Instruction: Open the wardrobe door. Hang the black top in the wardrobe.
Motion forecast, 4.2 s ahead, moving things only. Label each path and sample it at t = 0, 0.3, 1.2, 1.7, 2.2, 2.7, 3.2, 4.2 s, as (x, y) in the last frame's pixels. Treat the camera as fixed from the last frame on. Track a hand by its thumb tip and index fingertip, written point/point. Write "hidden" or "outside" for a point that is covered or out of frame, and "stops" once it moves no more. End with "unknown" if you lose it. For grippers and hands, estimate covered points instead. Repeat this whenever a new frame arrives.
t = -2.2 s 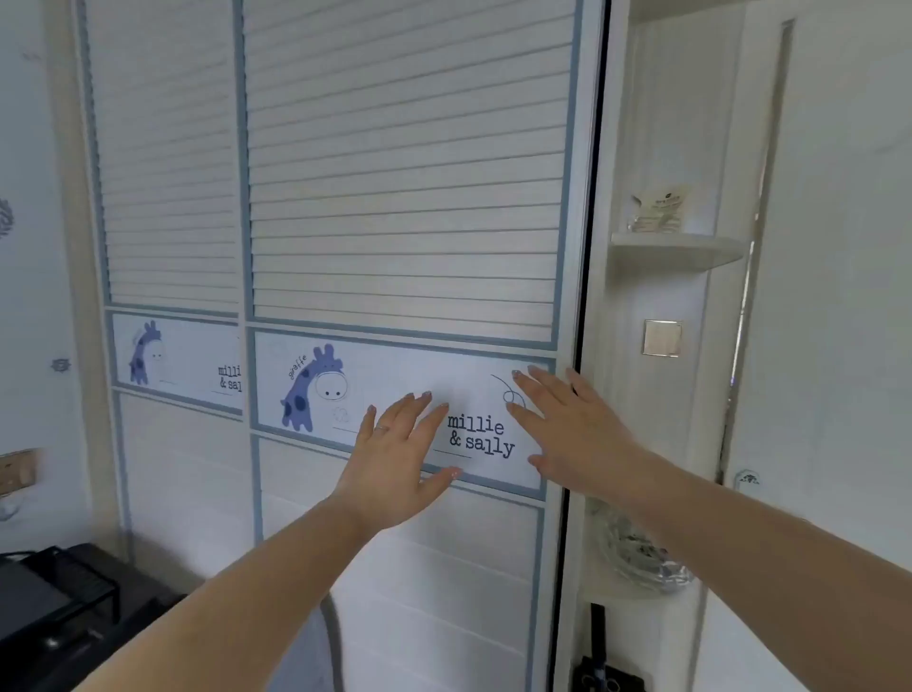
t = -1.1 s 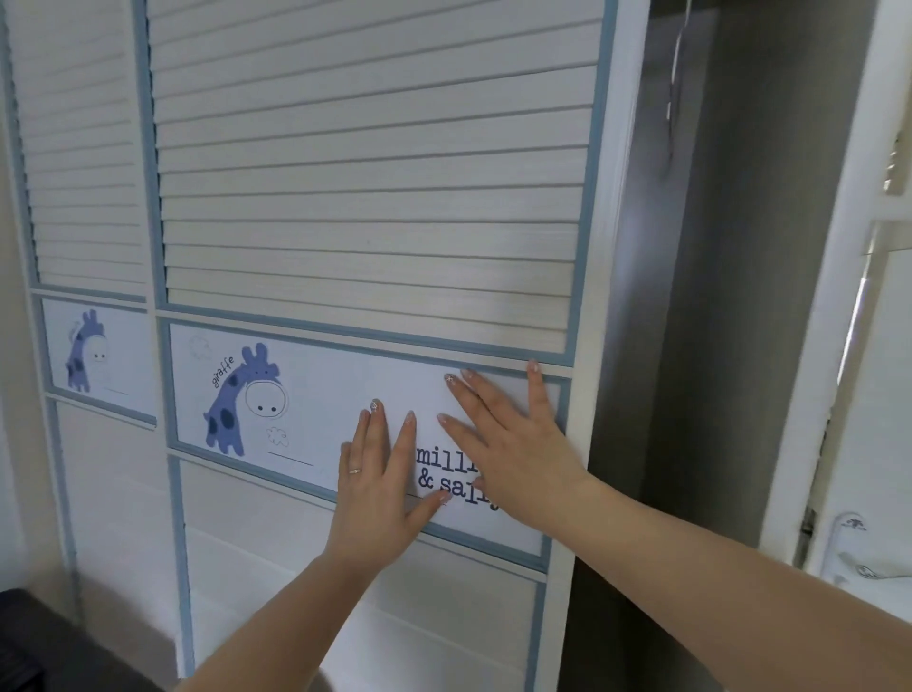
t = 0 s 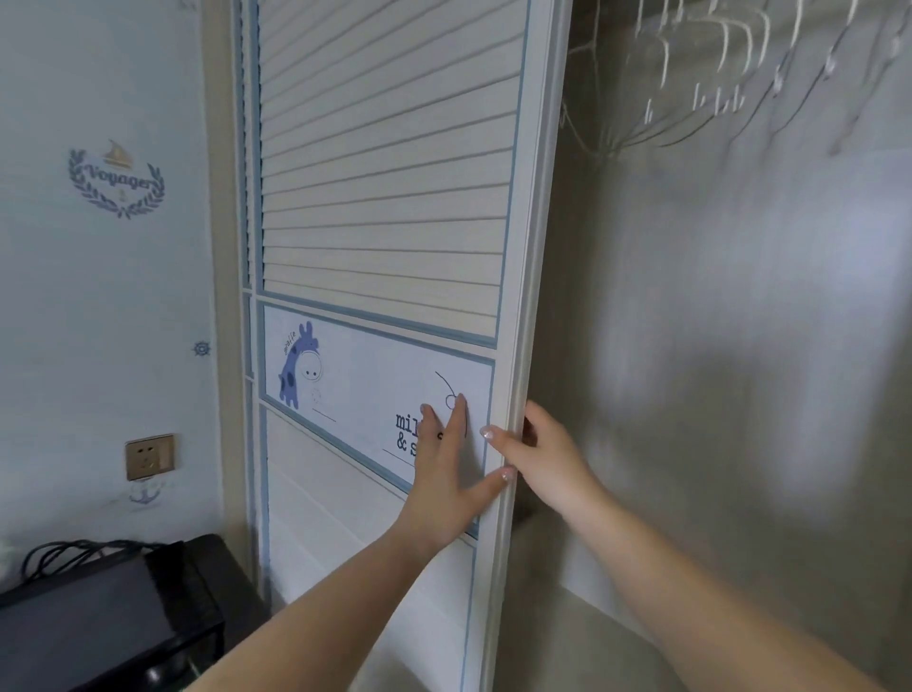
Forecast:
white louvered sliding wardrobe door with giraffe panel: (363, 285) (330, 280) (299, 281) (303, 284) (270, 284) stops
left hand: (515, 463)/(460, 392) (444, 435)/(414, 380) (395, 412)/(375, 370) (365, 428)/(366, 407) outside unknown
right hand: (480, 426)/(487, 406) (415, 409)/(459, 370) (364, 399)/(405, 382) (362, 409)/(416, 351) outside unknown

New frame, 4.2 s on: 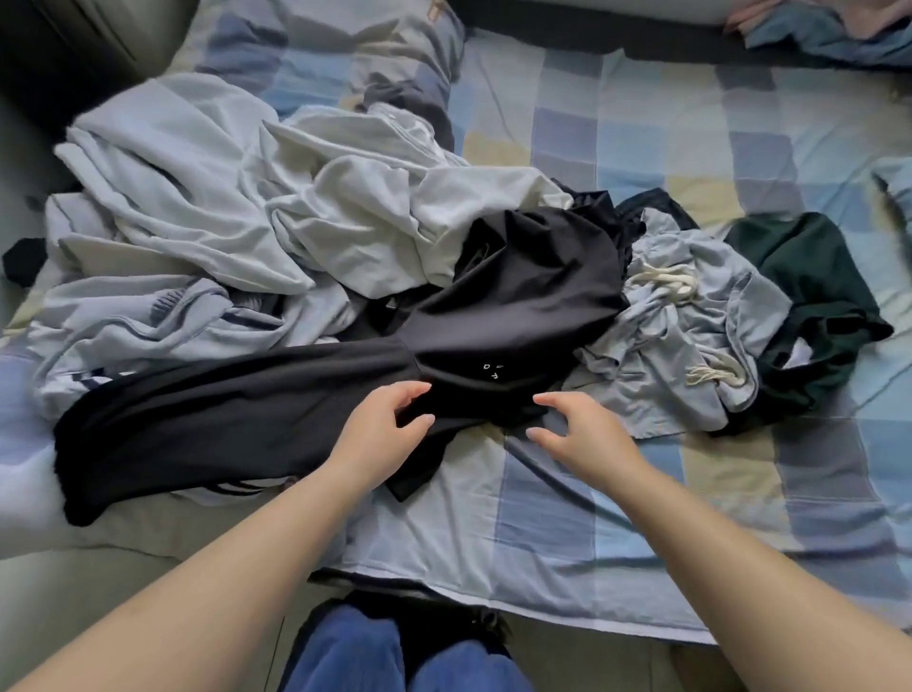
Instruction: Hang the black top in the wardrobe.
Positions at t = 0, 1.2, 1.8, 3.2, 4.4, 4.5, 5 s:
black long-sleeved top: (456, 350) (527, 284) hidden hidden hidden hidden hidden
left hand: (429, 417)/(431, 385) (490, 294)/(501, 288) unknown
right hand: (526, 428)/(532, 393) (539, 292)/(539, 298) unknown

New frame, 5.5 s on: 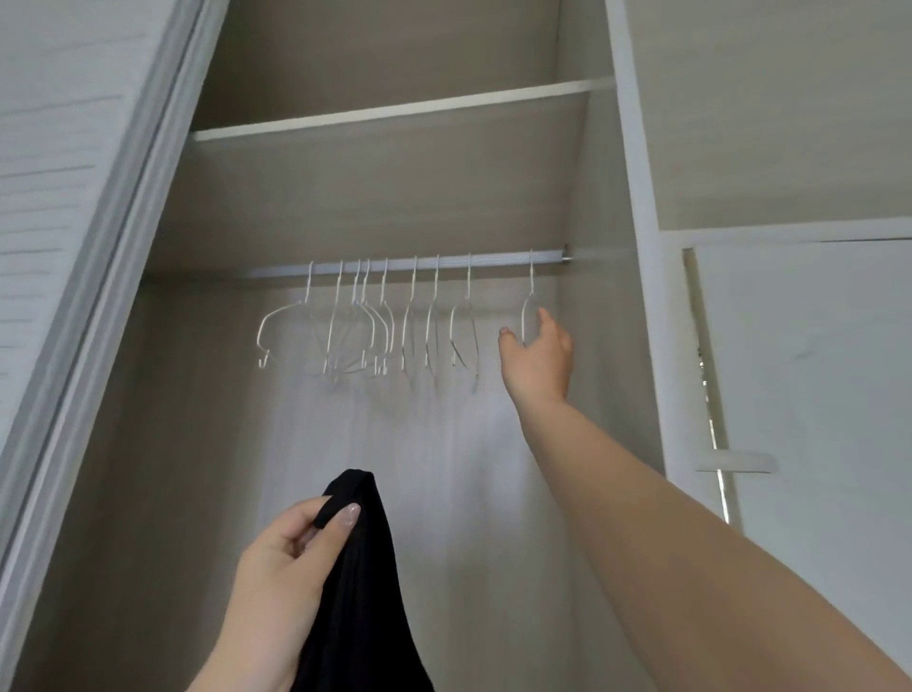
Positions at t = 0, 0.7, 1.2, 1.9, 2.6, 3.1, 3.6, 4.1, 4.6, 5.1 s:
black long-sleeved top: (363, 606) (402, 529) (392, 553) outside outside hidden hidden hidden hidden hidden
white wire hanger: (529, 314) (521, 323) (517, 314) (445, 445) outside outside outside outside outside outside
left hand: (353, 514)/(360, 515) (395, 489)/(401, 484) (388, 485)/(392, 483) (219, 627)/(221, 626) outside outside outside outside outside outside
right hand: (511, 327)/(545, 306) (515, 311)/(507, 322) (511, 306)/(502, 322) (475, 466)/(445, 489) outside outside outside outside outside outside

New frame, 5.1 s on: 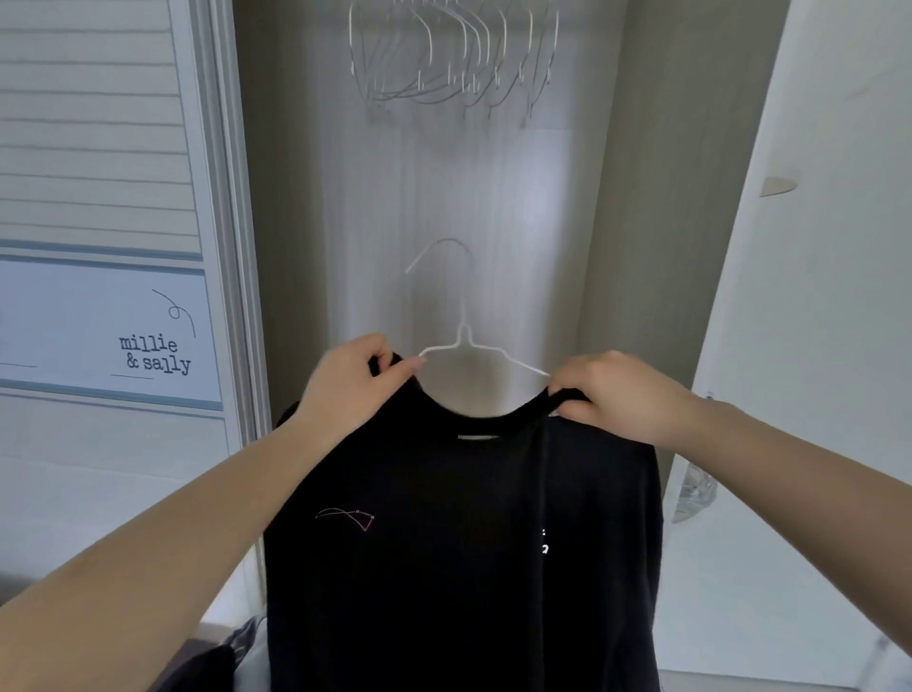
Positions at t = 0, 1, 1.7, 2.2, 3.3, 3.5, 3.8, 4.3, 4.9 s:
black long-sleeved top: (463, 556) (462, 496) (317, 300) (310, 180) (322, 167) (327, 172) (332, 183) (349, 229) hidden
white wire hanger: (465, 374) (421, 313) (288, 93) outside (323, 20) (326, 24) (340, 31) (340, 31) hidden
left hand: (421, 357)/(377, 378) (381, 307)/(390, 311) (313, 188)/(275, 143) (309, 116)/(310, 85) (301, 127)/(300, 93) (304, 135)/(302, 104) (297, 147)/(291, 120) (245, 211)/(232, 193) unknown
right hand: (548, 405)/(547, 402) (519, 358)/(498, 351) (273, 146)/(274, 149) (254, 9)/(255, 8) (287, 6)/(285, 30) (286, 9)/(292, 24) (270, 58)/(285, 31) (258, 170)/(270, 129) unknown

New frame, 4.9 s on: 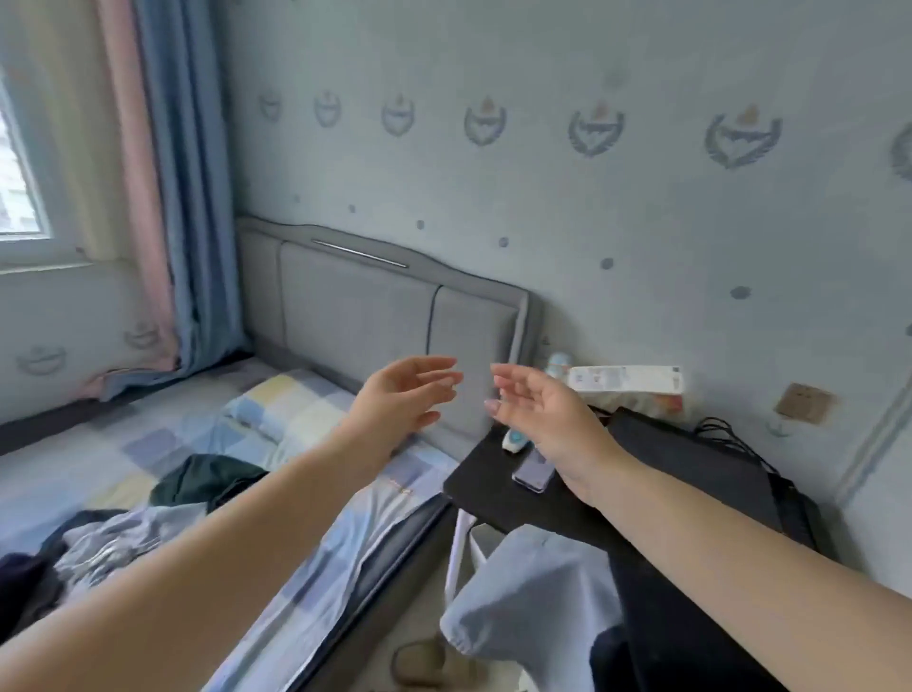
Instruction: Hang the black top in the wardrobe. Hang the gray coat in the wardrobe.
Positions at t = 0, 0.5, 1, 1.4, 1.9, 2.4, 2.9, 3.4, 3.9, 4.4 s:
left hand: (451, 384)/(457, 366) outside outside outside unknown
right hand: (478, 407)/(484, 370) outside outside outside outside outside outside outside outside outside

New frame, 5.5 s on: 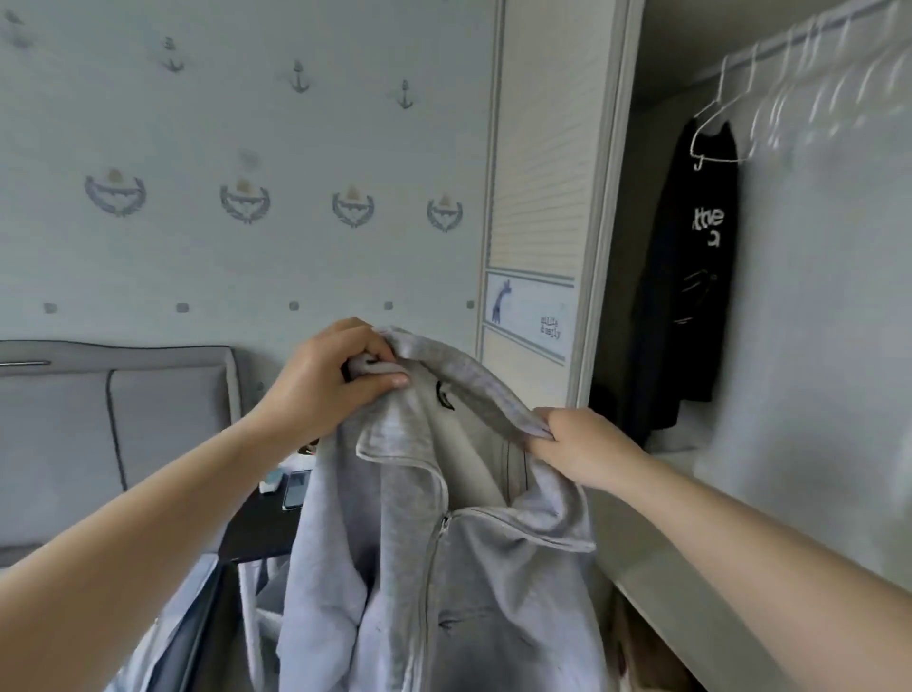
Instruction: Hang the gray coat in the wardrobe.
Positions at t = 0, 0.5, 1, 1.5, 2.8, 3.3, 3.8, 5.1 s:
gray zip-up coat: (435, 542) (582, 459) (641, 364) (701, 306) (765, 263) (716, 305) (672, 315) (603, 380)
white wire hanger: hidden outside outside outside outside (911, 66) (856, 59) (709, 259)
left hand: (403, 384)/(396, 372) (540, 345)/(558, 328) (610, 286)/(600, 276) (685, 250)/(678, 247) (749, 219)/(746, 219) (699, 246)/(697, 249) (663, 257)/(660, 257) (605, 283)/(603, 284)
right hand: (531, 439)/(539, 452) (709, 317)/(694, 300) (764, 265)/(752, 245) (838, 219)/(827, 215) outside outside/(903, 109) (875, 86)/(858, 92) (837, 259)/(796, 267)

